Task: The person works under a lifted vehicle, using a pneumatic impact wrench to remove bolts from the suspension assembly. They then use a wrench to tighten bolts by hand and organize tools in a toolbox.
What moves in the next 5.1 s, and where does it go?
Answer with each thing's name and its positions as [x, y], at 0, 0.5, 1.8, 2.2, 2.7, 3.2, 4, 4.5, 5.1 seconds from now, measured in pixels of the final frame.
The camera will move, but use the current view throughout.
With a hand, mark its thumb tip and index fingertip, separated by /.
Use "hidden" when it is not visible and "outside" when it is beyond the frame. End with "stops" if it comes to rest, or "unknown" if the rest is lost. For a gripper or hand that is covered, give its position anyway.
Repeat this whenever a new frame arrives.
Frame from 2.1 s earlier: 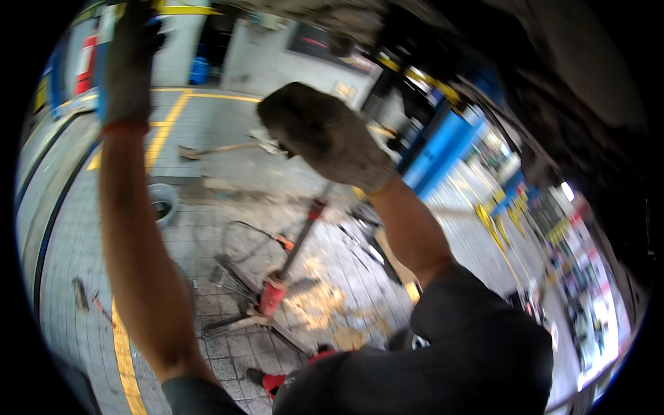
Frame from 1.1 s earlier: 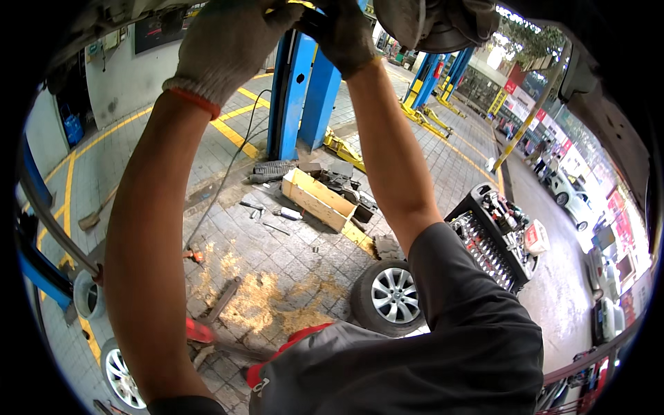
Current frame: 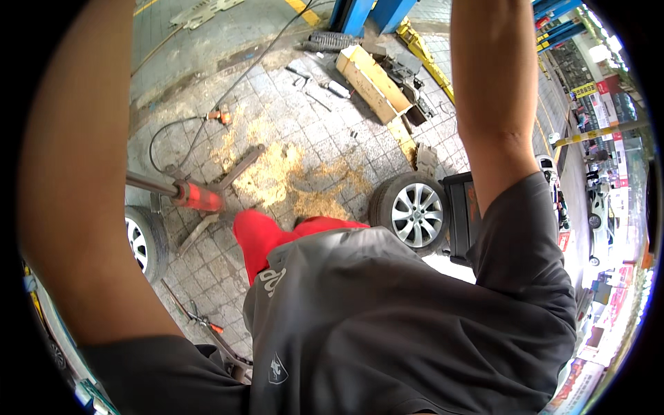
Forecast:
orange and black pneumatic impact wrench: [219, 116] [219, 116] [216, 124] [226, 97] [248, 76] [401, 115] [470, 156] [473, 182] [480, 246]

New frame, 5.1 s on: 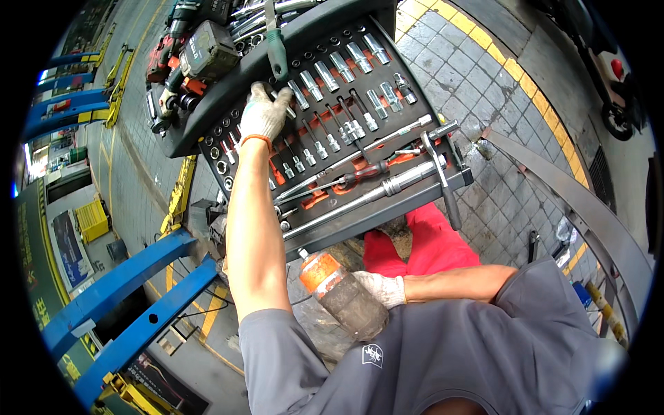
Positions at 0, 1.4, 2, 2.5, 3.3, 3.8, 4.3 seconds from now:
orange and black pneumatic impact wrench: [343, 295] [373, 392] [380, 386] [360, 409] outside outside outside
deep chrome socket: [282, 104] hidden [346, 385] [326, 409] hidden hidden hidden
left hand: [285, 90]/[262, 89] [331, 380]/[333, 369] [325, 385]/[329, 383] [306, 409]/[313, 407] outside outside outside
right hand: [349, 311]/[334, 295] [384, 392]/[354, 378] [388, 383]/[377, 381] [370, 404]/[336, 403] outside outside outside

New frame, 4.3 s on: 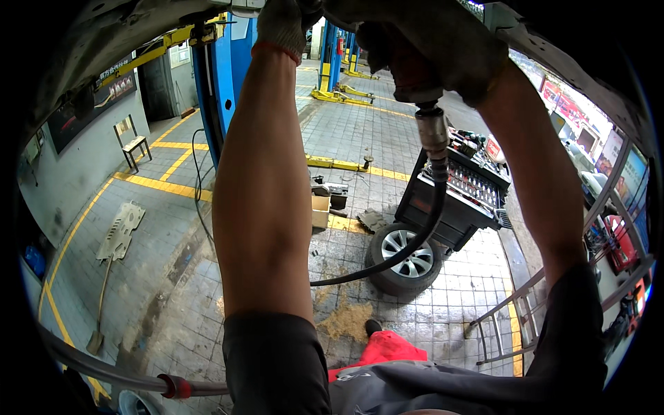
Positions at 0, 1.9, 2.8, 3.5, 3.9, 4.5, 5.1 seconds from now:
orange and black pneumatic impact wrench: [407, 52] [369, 73] [354, 232] hidden hidden hidden hidden
left hand: outside [294, 13]/outside [163, 295]/[210, 232] unknown
right hand: [317, 11]/[324, 20] [294, 31]/[299, 34] [340, 288]/[312, 273] unknown

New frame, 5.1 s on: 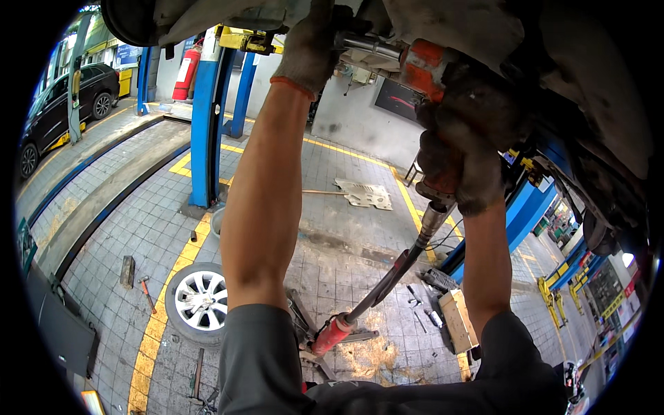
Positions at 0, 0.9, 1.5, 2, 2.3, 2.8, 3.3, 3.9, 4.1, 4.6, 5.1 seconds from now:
orange and black pneumatic impact wrench: [451, 83] [455, 90] [466, 95] [496, 107] [510, 110] [506, 117] [499, 113] [495, 114] [495, 115] [483, 107] [483, 236]
deep chrome socket: [371, 46] [372, 47] [379, 48] [412, 58] [430, 62] [428, 69] [422, 65] [420, 64] [419, 66] [379, 47] [429, 205]
left hand: [298, 6]/[325, 17] [302, 6]/[324, 23] [314, 5]/[335, 20] [366, 30]/[377, 23] [376, 36]/[383, 18] [371, 36]/[381, 7] [377, 47]/[378, 15] [376, 37]/[379, 14] [370, 33]/[378, 17] [403, 51]/[425, 70] [413, 192]/[435, 195]
right hand: [444, 116]/[429, 108] [434, 123]/[420, 108] [450, 131]/[431, 117] [486, 137]/[460, 119] [513, 141]/[469, 133] [512, 145]/[468, 126] [500, 136]/[471, 118] [492, 144]/[469, 148] [494, 145]/[471, 144] [485, 140]/[451, 118] [469, 272]/[472, 256]

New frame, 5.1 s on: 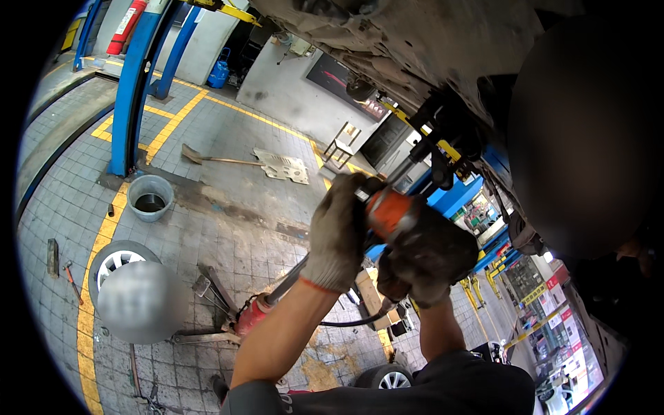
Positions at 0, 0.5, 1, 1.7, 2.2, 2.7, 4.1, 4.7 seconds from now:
orange and black pneumatic impact wrench: [417, 231] [362, 373] outside [377, 383] [332, 381] [305, 350] hidden [371, 346]
deep chrome socket: [362, 194] [294, 330] [318, 387] [342, 397] [343, 369] [314, 327] [455, 381] [466, 371]
left hand: [348, 180]/[371, 186] [307, 333]/[312, 332] [328, 388]/[336, 397] [353, 406]/[348, 402] [349, 376]/[337, 371] [317, 333]/[308, 324] [455, 385]/[455, 380] [468, 372]/[467, 368]
right hand: [399, 263]/[403, 248] [383, 377]/[359, 349] [373, 414]/[358, 398] [393, 368]/[383, 367] [380, 382]/[370, 383] [455, 395]/[451, 397] [469, 403]/[469, 405] outside

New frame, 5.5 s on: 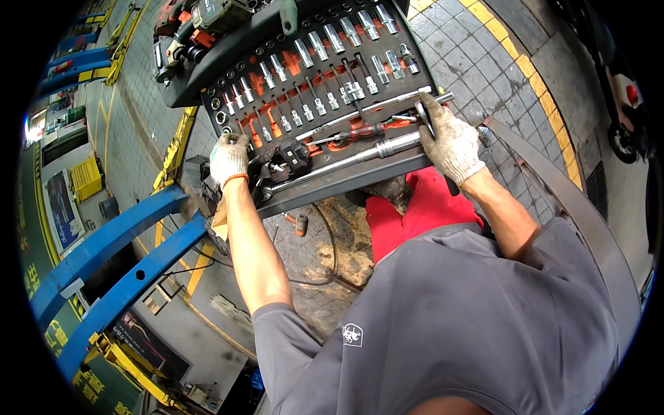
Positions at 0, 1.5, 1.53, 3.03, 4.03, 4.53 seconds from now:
ratchet wrench with black grip and extension: [432, 133] [413, 124] [412, 121] hidden hidden hidden
short chrome socket: [227, 133] [228, 137] [228, 136] [302, 224] [354, 189] [320, 136]
left hand: [244, 137]/[236, 141] [240, 142]/[239, 132] [238, 141]/[237, 131] [293, 224]/[320, 210] [337, 171]/[334, 154] [331, 133]/[318, 127]
right hand: [426, 129]/[424, 95] [414, 86]/[384, 82] [414, 75]/[379, 79] [334, 167]/[322, 144] [383, 122]/[379, 126] [383, 144]/[380, 126]

